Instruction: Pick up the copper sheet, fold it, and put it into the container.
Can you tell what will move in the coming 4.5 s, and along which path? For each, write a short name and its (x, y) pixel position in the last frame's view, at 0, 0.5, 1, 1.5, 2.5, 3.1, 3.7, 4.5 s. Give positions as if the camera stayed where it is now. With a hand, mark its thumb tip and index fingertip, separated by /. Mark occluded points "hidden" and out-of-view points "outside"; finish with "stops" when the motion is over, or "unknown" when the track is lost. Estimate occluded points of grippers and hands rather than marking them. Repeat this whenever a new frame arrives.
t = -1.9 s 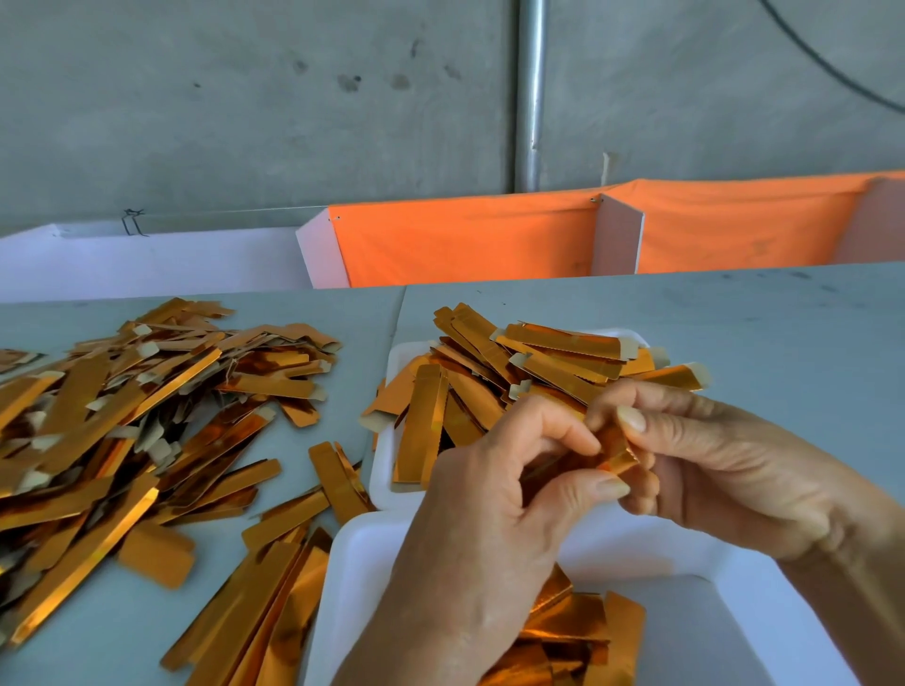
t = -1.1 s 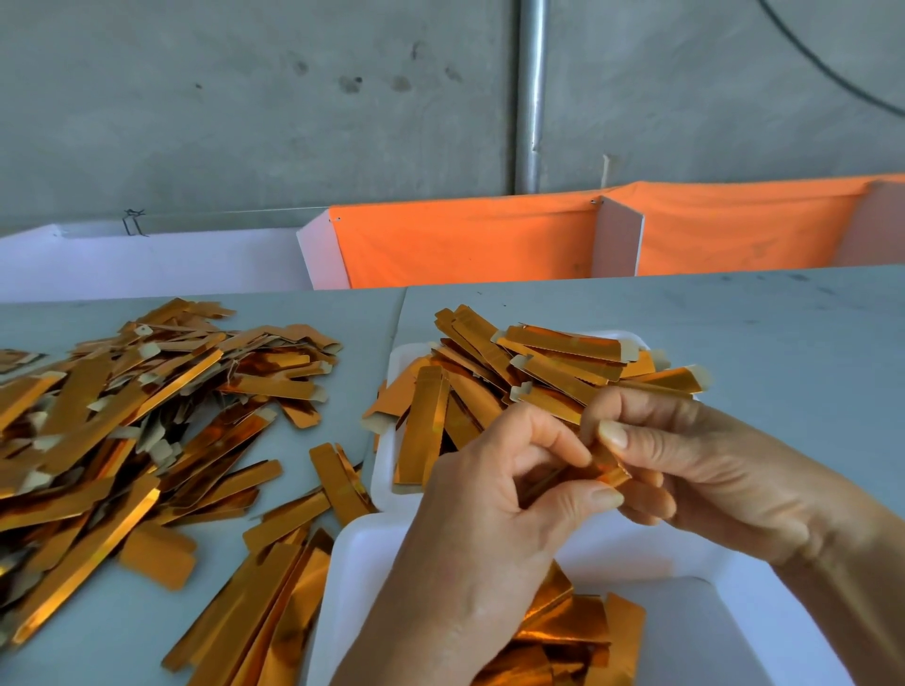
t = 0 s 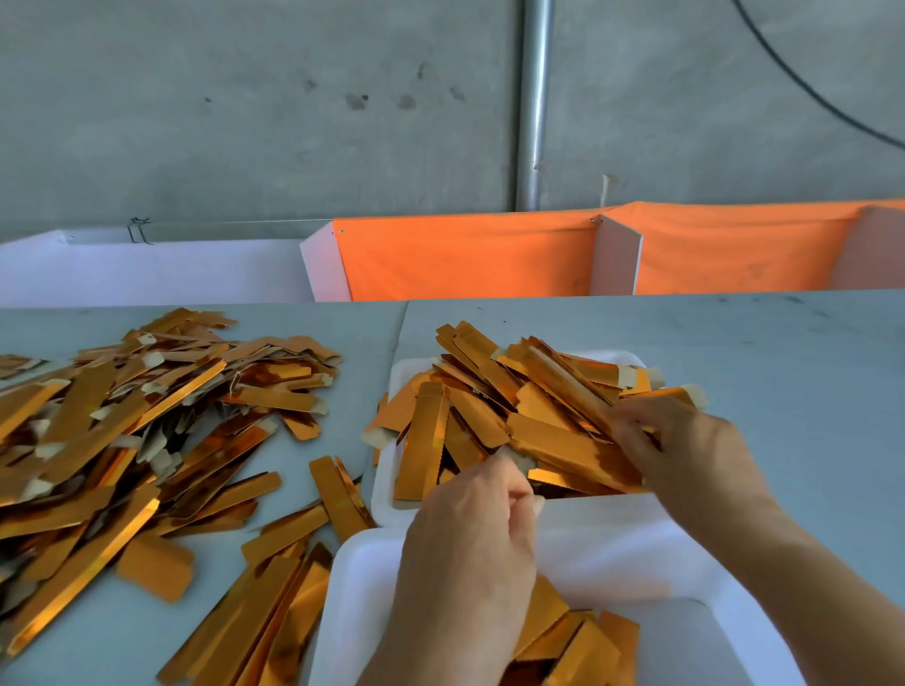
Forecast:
copper foil sheet: (568, 388) (557, 430) (575, 408) (518, 453) (610, 417) (621, 437) (594, 447) (605, 456)
left hand: (541, 468)/(550, 474) (540, 471)/(546, 461) (527, 438)/(508, 400) (501, 450)/(542, 457) (611, 463)/(602, 377) (595, 457)/(593, 403) (605, 536)/(576, 450) (601, 462)/(614, 388)
right hand: (620, 416)/(607, 434) (608, 456)/(597, 433) (621, 415)/(618, 397) (577, 431)/(573, 453) (655, 416)/(595, 393) (653, 385)/(637, 408) (643, 426)/(627, 435) (670, 464)/(616, 430)

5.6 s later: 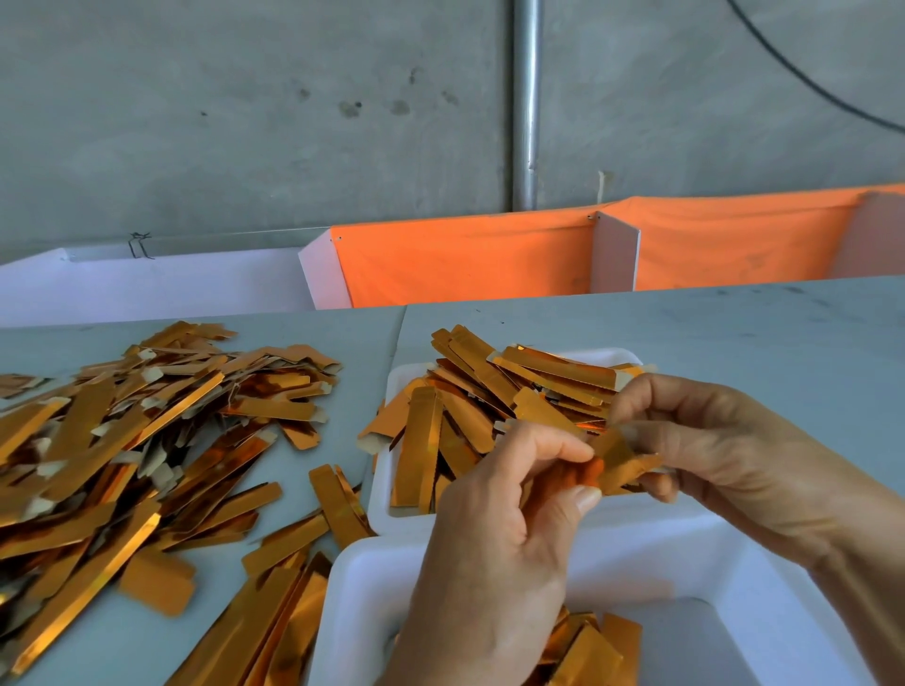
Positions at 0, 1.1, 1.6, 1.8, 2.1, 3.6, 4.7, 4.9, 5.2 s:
copper foil sheet: (597, 467) (582, 460) (586, 469) (584, 475) (585, 471) (613, 473) (534, 415) (496, 471) (547, 466)
left hand: (602, 485)/(614, 456) (589, 475)/(596, 443) (589, 486)/(599, 454) (590, 490)/(604, 459) (590, 488)/(599, 457) (600, 494)/(631, 449) (574, 430)/(527, 389) (521, 441)/(486, 420) (531, 455)/(548, 408)
right hand: (600, 459)/(617, 453) (634, 422)/(600, 432) (632, 472)/(601, 442) (619, 476)/(600, 453) (626, 461)/(609, 444) (641, 446)/(605, 439) (558, 514)/(530, 436) (482, 588)/(495, 494) (608, 387)/(571, 407)

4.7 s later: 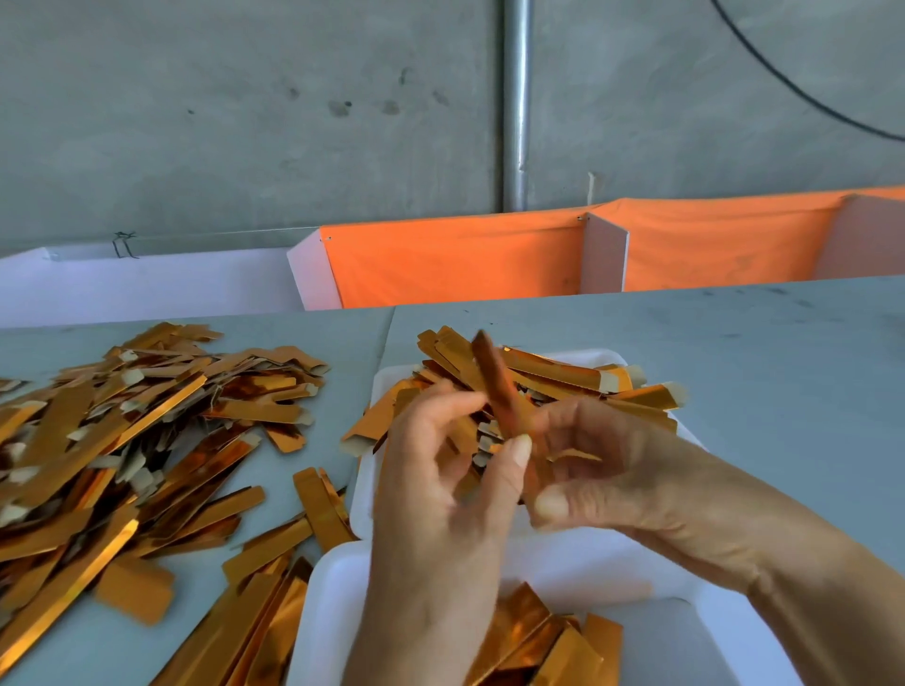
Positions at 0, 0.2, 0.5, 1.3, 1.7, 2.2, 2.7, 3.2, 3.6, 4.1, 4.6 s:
copper foil sheet: (512, 417) (475, 474) (524, 469) (549, 477) (538, 478) (539, 480) (553, 479) (541, 479) stops
left hand: (551, 433)/(505, 392) (500, 444)/(466, 423) (511, 458)/(528, 411) (585, 485)/(593, 440) (581, 497)/(601, 434) (582, 499)/(603, 432) (576, 498)/(584, 415) (575, 503)/(561, 453) (579, 502)/(573, 468) (577, 498)/(576, 467) (570, 497)/(575, 481)
right hand: (536, 517)/(510, 438) (460, 592)/(475, 497) (586, 390)/(551, 409) (588, 454)/(564, 432) (626, 465)/(584, 437) (597, 462)/(597, 459) (590, 441)/(556, 442) (632, 448)/(587, 441) (599, 458)/(585, 441) (586, 465)/(582, 446) (559, 455)/(575, 446)

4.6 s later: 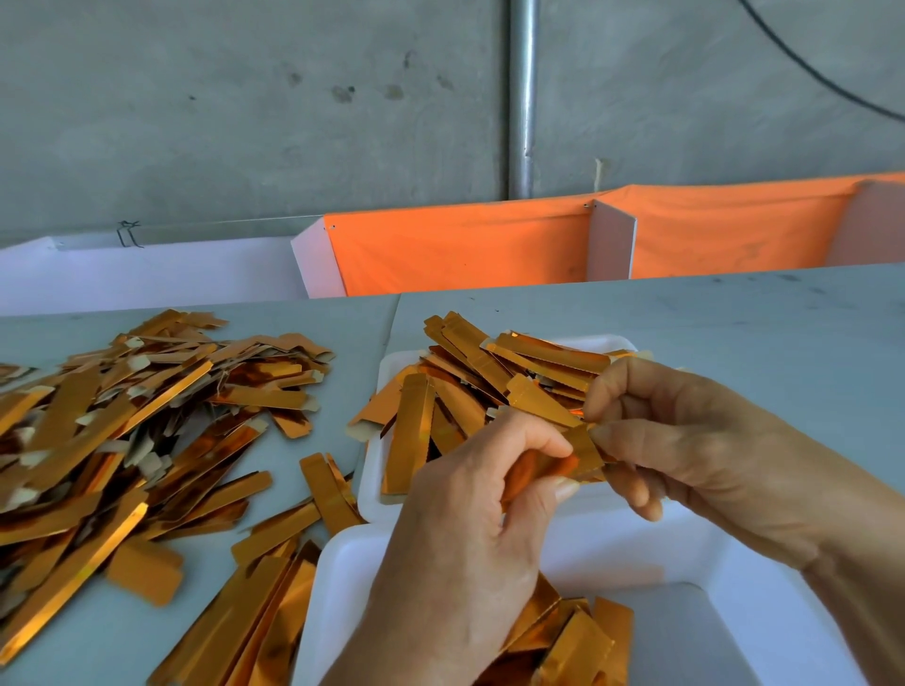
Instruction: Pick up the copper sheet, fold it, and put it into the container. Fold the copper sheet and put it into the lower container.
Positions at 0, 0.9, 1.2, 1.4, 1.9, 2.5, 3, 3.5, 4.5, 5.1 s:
copper foil sheet: (557, 464) (574, 458) (580, 479) (581, 546) (560, 599) stops
copper foil sheet: hidden hidden hidden (560, 436) (540, 429) (524, 446) (537, 476) (562, 455) (559, 458) (562, 447)
left hand: (584, 478)/(590, 461) (594, 474)/(601, 454) (585, 492)/(586, 475) (615, 540)/(586, 491) (557, 494)/(555, 476) (541, 422)/(558, 385) (506, 439)/(537, 422) (587, 466)/(538, 374) (617, 498)/(590, 455) (592, 461)/(596, 405)
right hand: (572, 437)/(589, 428) (618, 434)/(582, 425) (603, 463)/(584, 459) (630, 385)/(629, 399) (575, 445)/(573, 437) (539, 469)/(525, 475) (575, 386)/(545, 366) (589, 396)/(560, 407) (598, 462)/(582, 454) (608, 423)/(604, 426)

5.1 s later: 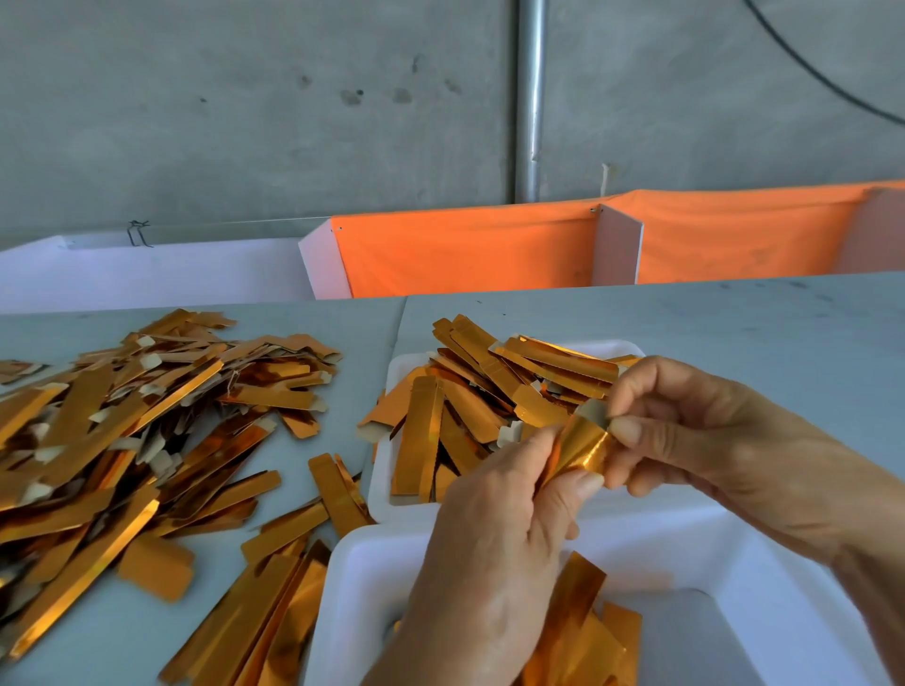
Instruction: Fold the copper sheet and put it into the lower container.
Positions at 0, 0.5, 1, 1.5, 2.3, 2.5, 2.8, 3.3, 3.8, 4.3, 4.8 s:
copper foil sheet: (577, 451) (569, 443) (586, 445) (597, 436) (615, 447) (615, 447) (610, 452) (593, 466) (596, 471) (593, 474) (590, 482)
left hand: (605, 466)/(609, 410) (574, 457)/(564, 362) (582, 455)/(573, 361) (601, 468)/(609, 368) unknown
right hand: (621, 428)/(617, 431) (609, 451)/(590, 446) (600, 413)/(586, 414) (608, 406)/(610, 430) (599, 406)/(598, 434) (641, 420)/(598, 437) (611, 436)/(623, 423) (636, 413)/(592, 428) (651, 467)/(602, 432) (618, 465)/(616, 450) (619, 468)/(604, 453)

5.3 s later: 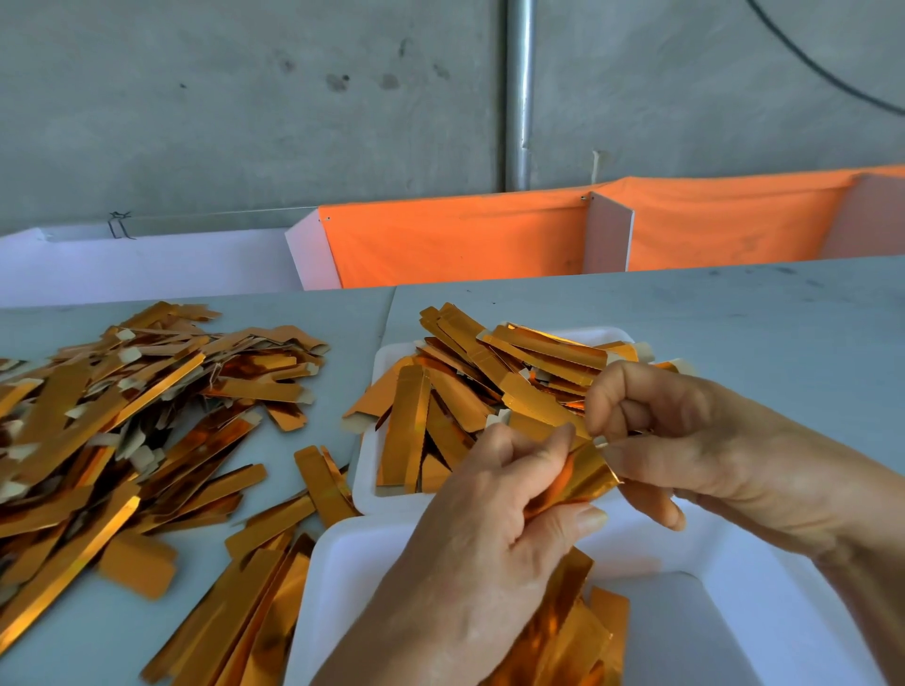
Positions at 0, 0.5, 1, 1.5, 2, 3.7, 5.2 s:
copper foil sheet: (577, 477) (590, 477) (600, 482) (597, 485) (593, 484) (509, 453) (548, 450)
left hand: (619, 498)/(605, 393) (632, 495)/(626, 397) (641, 503)/(646, 424) (650, 505)/(641, 528) (639, 500)/(630, 418) (525, 436)/(560, 405) (572, 462)/(567, 400)
right hand: (606, 471)/(601, 449) (608, 456)/(600, 451) (631, 474)/(603, 451) (626, 456)/(591, 462) (614, 454)/(535, 426) outside (558, 430)/(551, 431)

